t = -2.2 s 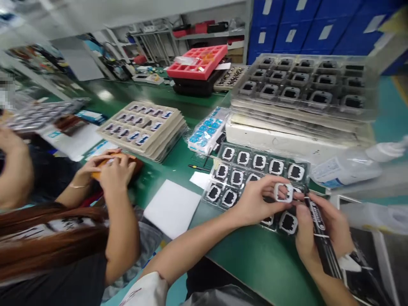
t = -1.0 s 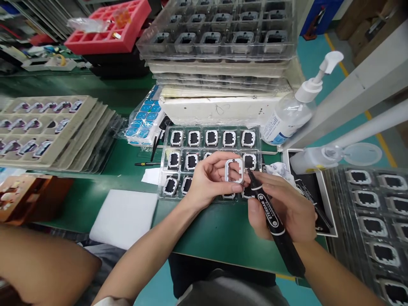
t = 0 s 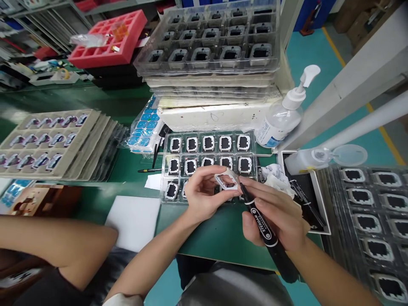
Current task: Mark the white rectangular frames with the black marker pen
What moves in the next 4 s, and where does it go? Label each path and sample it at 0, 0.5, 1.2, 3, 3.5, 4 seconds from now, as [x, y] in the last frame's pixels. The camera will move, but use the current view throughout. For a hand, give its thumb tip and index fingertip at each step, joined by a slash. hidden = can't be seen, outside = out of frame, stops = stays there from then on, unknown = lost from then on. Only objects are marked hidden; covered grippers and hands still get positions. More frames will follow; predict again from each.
black marker pen: [268, 233] [270, 236] [261, 209] [255, 211] [255, 211] [259, 211]
white rectangular frame: [226, 180] [229, 179] [228, 171] hidden hidden hidden
left hand: [246, 196]/[228, 170] [244, 197]/[229, 167] [239, 179]/[230, 161] unknown
right hand: [247, 209]/[249, 200] [246, 212]/[252, 205] [240, 182]/[243, 175] [243, 185]/[243, 182] [242, 184]/[243, 182] [244, 184]/[246, 183]

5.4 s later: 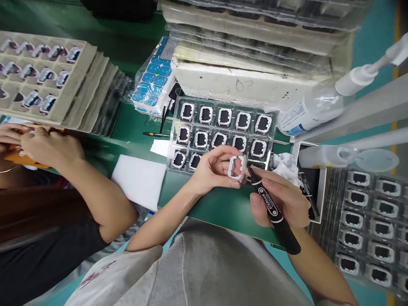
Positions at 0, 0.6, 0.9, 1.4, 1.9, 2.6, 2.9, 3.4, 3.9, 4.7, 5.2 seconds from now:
black marker pen: [273, 211] [276, 200] [270, 200] [269, 197] [269, 196] [270, 200] [269, 200] [274, 201] [283, 218] [288, 216] [296, 209]
left hand: [243, 190]/[239, 157] [249, 177]/[237, 157] [244, 176]/[238, 157] [241, 173]/[240, 158] [239, 172]/[240, 158] [241, 173]/[240, 161] [243, 175]/[240, 162] [246, 177]/[239, 162] [251, 191]/[235, 159] [251, 189]/[237, 158] [250, 181]/[236, 156]
right hand: [249, 194]/[261, 177] [248, 177]/[260, 167] [246, 176]/[248, 174] [244, 174]/[247, 174] [243, 174]/[246, 173] [244, 175]/[247, 177] [245, 173]/[247, 176] [245, 175]/[248, 175] [248, 190]/[250, 189] [253, 188]/[257, 188] [263, 176]/[265, 178]

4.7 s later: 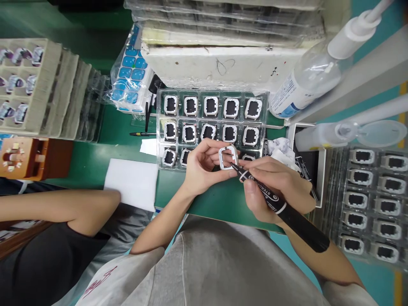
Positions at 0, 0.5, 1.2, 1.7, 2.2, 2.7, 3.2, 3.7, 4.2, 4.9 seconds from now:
black marker pen: [279, 207] [290, 197] [302, 196] [298, 191] [321, 220] [289, 187] [316, 235] [322, 239] [326, 232] [342, 230]
white rectangular frame: [228, 158] [228, 156] [239, 174] [255, 181] [236, 158] [260, 160] [264, 175] [265, 209] [270, 202] [270, 212]
white wiping cloth: [282, 152] [282, 152] [282, 152] [282, 152] [282, 152] [284, 165] [286, 189] [294, 201] [301, 201] [307, 209]
left hand: [242, 180]/[227, 148] [242, 172]/[226, 147] [250, 189]/[246, 160] [264, 197]/[267, 162] [244, 170]/[239, 147] [265, 177]/[263, 151] [272, 199]/[268, 167] [263, 220]/[274, 208] [270, 221]/[276, 196] [269, 227]/[280, 206]
right hand: [242, 179]/[244, 179] [253, 165]/[254, 166] [267, 158]/[269, 166] [266, 156]/[268, 163] [301, 182]/[306, 177] [290, 174]/[294, 166] [292, 202]/[297, 221] [293, 218]/[298, 221] [295, 206]/[316, 216] [307, 203]/[336, 210]

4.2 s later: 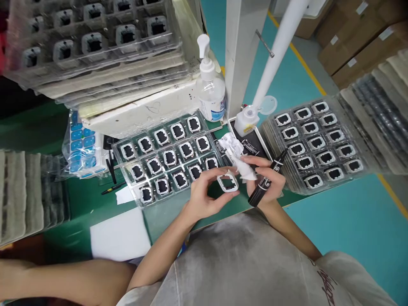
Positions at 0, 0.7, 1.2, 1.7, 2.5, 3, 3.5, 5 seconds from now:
black marker pen: [267, 179] [271, 172] [274, 163] [271, 163] [263, 169] [255, 176] [255, 183] [249, 179]
white rectangular frame: [228, 181] [231, 188] [224, 183] [224, 174] stops
white wiping cloth: [245, 168] [249, 171] [255, 166] [251, 168] [244, 174] [235, 176] [233, 181] [232, 177]
left hand: [238, 195]/[225, 174] [240, 200]/[230, 179] [236, 194]/[223, 175] [235, 183]/[225, 166] [233, 179]/[226, 163] [228, 177]/[228, 164] [224, 176]/[227, 163] [227, 180]/[231, 163]
right hand: [247, 174]/[255, 172] [248, 167]/[262, 162] [252, 158]/[269, 157] [244, 161]/[266, 158] [236, 167]/[256, 168] [231, 173]/[245, 170] [227, 179]/[243, 176] [231, 171]/[241, 174]

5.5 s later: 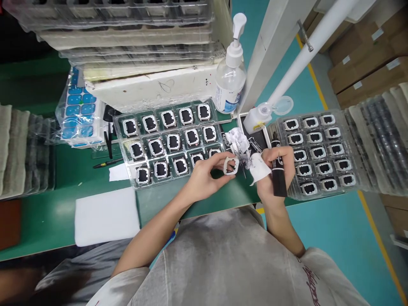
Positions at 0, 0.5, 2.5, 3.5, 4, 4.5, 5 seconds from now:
black marker pen: [278, 170] [279, 159] [240, 180] [236, 165] [234, 166] [232, 164] [240, 165]
white rectangular frame: [231, 166] [229, 164] outside hidden hidden hidden hidden
white wiping cloth: [258, 167] [261, 157] [252, 147] stops
left hand: [235, 177]/[235, 158] [238, 178]/[232, 156] outside [209, 172]/[198, 144] [210, 177]/[205, 149] [207, 174]/[206, 150] [215, 165]/[204, 147]
right hand: [254, 158]/[267, 163] [261, 151]/[271, 152] [235, 171]/[230, 170] [227, 170]/[219, 142] [214, 166]/[214, 145] [212, 166]/[213, 144] [227, 158]/[227, 142]

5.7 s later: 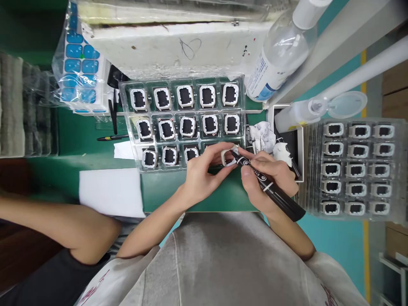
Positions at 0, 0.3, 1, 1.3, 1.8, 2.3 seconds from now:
black marker pen: [268, 184] [268, 184] [267, 187] [266, 188] [273, 192] [278, 198]
left hand: [236, 167]/[233, 148] [235, 166]/[234, 148] [235, 167]/[232, 151] [236, 167]/[234, 151] [241, 178]/[231, 150] [239, 180]/[229, 149]
right hand: [241, 167]/[248, 168] [240, 168]/[248, 168] [239, 169]/[244, 171] [238, 169]/[244, 171] [240, 174]/[239, 179] [245, 178]/[244, 187]

